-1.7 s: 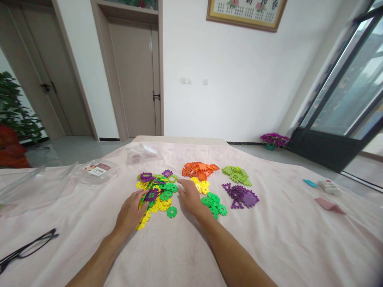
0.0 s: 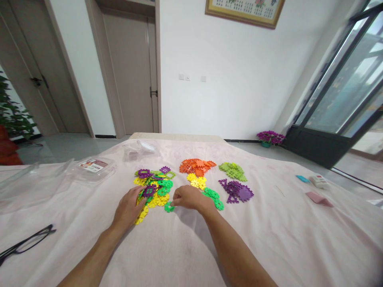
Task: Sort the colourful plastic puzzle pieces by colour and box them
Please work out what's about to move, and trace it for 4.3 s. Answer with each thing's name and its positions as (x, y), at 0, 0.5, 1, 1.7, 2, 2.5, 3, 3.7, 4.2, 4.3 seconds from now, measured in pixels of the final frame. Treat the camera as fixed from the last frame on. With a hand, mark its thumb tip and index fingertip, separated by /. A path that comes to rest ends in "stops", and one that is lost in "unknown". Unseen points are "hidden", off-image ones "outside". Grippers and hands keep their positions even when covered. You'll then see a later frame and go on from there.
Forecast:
yellow round puzzle piece: hidden hidden hidden hidden hidden (161, 200) (160, 198) (160, 197) (181, 183) (186, 182)
right hand: (173, 206)/(175, 202) (177, 201)/(176, 198) (211, 187)/(209, 189) (162, 197)/(165, 192) (164, 195)/(166, 195) (164, 197)/(166, 197) (162, 202)/(166, 202) (161, 201)/(165, 201) (185, 180)/(183, 182) (190, 177)/(189, 178)

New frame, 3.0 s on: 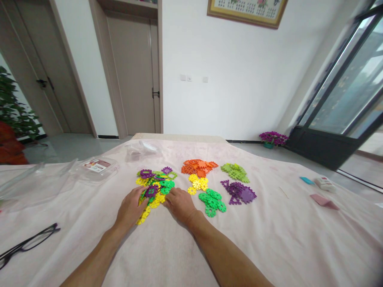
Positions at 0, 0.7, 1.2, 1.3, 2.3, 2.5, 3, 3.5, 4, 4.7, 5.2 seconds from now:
yellow round puzzle piece: (162, 199) (162, 198) (183, 184) (188, 182) hidden hidden hidden hidden hidden hidden hidden
yellow round puzzle piece: hidden hidden (166, 207) (166, 207) (177, 191) (192, 180) hidden hidden hidden hidden hidden
green round puzzle piece: hidden hidden (166, 191) (166, 191) (166, 191) (166, 191) (166, 191) (165, 192) (169, 190) (205, 197) hidden
right hand: (164, 202)/(168, 203) (163, 201)/(167, 202) (187, 181)/(185, 183) (192, 178)/(191, 179) (180, 190)/(176, 188) (195, 180)/(192, 178) (170, 196)/(167, 190) (165, 199)/(167, 198) (173, 191)/(171, 191) (209, 193)/(204, 193) (182, 191)/(179, 192)

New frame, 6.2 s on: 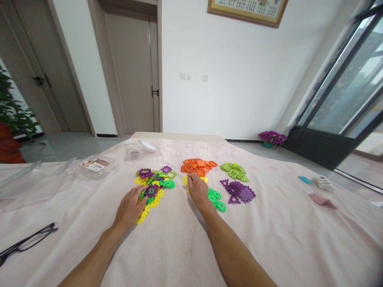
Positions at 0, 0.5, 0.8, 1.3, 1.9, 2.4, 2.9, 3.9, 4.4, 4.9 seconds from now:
green round puzzle piece: hidden hidden hidden hidden hidden (164, 199) (176, 193) hidden hidden hidden
purple square puzzle piece: (152, 191) (152, 191) (152, 191) (152, 191) (160, 190) (166, 191) (166, 191) (169, 192) (181, 186) (230, 183)
left hand: (145, 196)/(148, 187) (145, 196)/(148, 187) (145, 196)/(147, 187) (145, 196)/(148, 187) (154, 195)/(153, 182) (157, 219)/(155, 189) (155, 201)/(155, 188) (141, 193)/(142, 187) (144, 194)/(144, 188) (144, 195)/(145, 188)
right hand: (190, 178)/(187, 176) (171, 189)/(170, 180) (168, 190)/(169, 185) (181, 183)/(180, 186) (213, 179)/(212, 184) (173, 202)/(167, 191) (178, 190)/(174, 190) (172, 196)/(167, 188) (184, 184)/(181, 181) (232, 180)/(227, 181)

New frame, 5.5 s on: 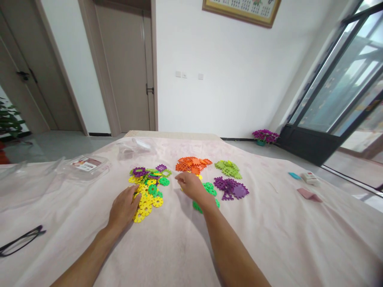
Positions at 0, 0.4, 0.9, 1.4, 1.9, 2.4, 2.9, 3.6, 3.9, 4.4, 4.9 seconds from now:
green round puzzle piece: (158, 195) (158, 193) (161, 191) (201, 191) hidden hidden hidden hidden hidden hidden hidden
right hand: (181, 181)/(176, 180) (160, 194)/(161, 197) (165, 189)/(165, 191) (201, 184)/(202, 186) (197, 171)/(197, 177) (191, 167)/(193, 172) (206, 189)/(205, 192) (193, 186)/(192, 190) (188, 209)/(188, 195) (187, 200)/(185, 193) (172, 200)/(173, 199)

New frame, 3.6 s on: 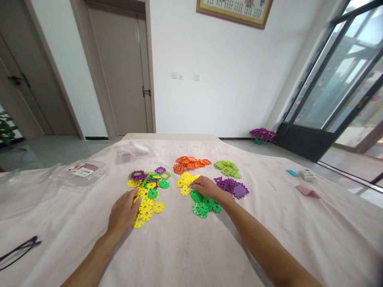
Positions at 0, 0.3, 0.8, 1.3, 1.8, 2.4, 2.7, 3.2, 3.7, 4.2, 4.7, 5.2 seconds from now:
yellow round puzzle piece: (159, 207) (159, 207) (159, 207) (159, 207) (171, 193) hidden hidden hidden hidden hidden hidden hidden
yellow round puzzle piece: hidden hidden hidden hidden hidden (147, 208) (148, 210) (156, 201) (179, 184) hidden hidden hidden
green round puzzle piece: (153, 194) (153, 194) (153, 194) (153, 194) (153, 194) (153, 194) (153, 194) (153, 194) (153, 194) (153, 195) (169, 192) hidden
left hand: (137, 197)/(138, 191) (138, 197)/(139, 191) (137, 197)/(139, 191) (136, 197)/(138, 191) (127, 195)/(130, 190) (130, 195)/(134, 189) (131, 196)/(136, 191) (133, 197)/(136, 191) stops
right hand: (193, 188)/(192, 192) (189, 211)/(188, 197) (188, 203)/(185, 195) (172, 203)/(173, 202) (173, 195)/(173, 198) (150, 215)/(151, 202) (148, 218)/(149, 206) (162, 200)/(160, 202) (180, 187)/(177, 184) (155, 202)/(154, 193) (173, 187)/(169, 187) (202, 181)/(198, 183)

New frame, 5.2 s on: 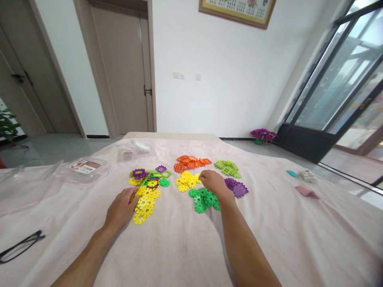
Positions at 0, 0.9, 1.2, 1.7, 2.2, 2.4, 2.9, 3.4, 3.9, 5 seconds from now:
yellow round puzzle piece: hidden (153, 202) (168, 188) hidden hidden hidden hidden hidden hidden hidden
yellow round puzzle piece: hidden hidden hidden hidden (159, 194) (161, 196) (183, 178) hidden hidden hidden
left hand: (137, 195)/(139, 189) (139, 196)/(140, 189) (139, 196)/(140, 189) (143, 198)/(148, 194) (136, 195)/(142, 190) (137, 196)/(143, 192) (138, 197)/(144, 193) (138, 197)/(144, 194) (138, 198)/(144, 194) (147, 201)/(152, 195)
right hand: (202, 180)/(199, 181) (151, 208)/(156, 206) (170, 187)/(169, 190) (170, 189)/(167, 186) (157, 199)/(162, 193) (160, 197)/(164, 197) (182, 180)/(183, 178) (155, 207)/(159, 200) (161, 201)/(164, 201) (158, 200)/(162, 192)

